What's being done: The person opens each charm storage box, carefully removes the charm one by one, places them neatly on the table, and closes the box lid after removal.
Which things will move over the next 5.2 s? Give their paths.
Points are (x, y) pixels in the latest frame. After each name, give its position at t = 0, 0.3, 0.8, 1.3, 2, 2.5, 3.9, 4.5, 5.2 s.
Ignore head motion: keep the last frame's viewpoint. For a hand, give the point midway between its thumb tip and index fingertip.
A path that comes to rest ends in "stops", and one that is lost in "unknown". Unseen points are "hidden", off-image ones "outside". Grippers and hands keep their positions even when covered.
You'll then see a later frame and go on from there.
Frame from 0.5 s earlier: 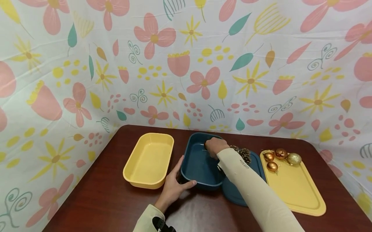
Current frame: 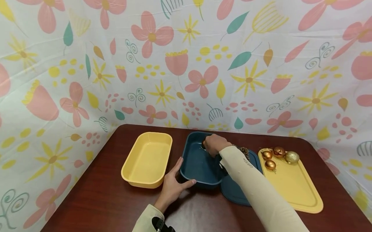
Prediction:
small copper ball ornament: hidden hidden (210, 151) (218, 147) (244, 144) (266, 147) (280, 163) stops
right hand: (217, 153) (215, 152) (215, 152) (223, 150) (248, 146) (270, 149) (286, 164) (282, 156) (260, 147)

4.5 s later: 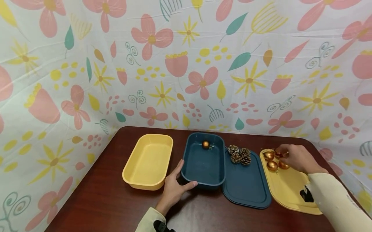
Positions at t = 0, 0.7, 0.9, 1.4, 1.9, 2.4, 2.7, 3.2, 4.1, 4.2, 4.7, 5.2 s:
right hand: (284, 157) (261, 148) (254, 147) (237, 143) (224, 138) (215, 137) (211, 142) (210, 145) (210, 145) (210, 144) (212, 144) (216, 147)

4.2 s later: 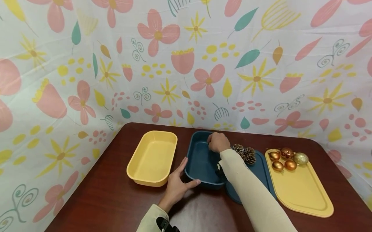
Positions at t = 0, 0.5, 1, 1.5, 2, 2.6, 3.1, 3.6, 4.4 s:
small copper ball ornament: (212, 142) (213, 142) (218, 144) (237, 145) (250, 151) (275, 153) (298, 160) (306, 167) (308, 172)
right hand: (215, 143) (216, 143) (221, 146) (239, 148) (252, 154) (278, 153) (300, 160) (309, 166) (310, 171)

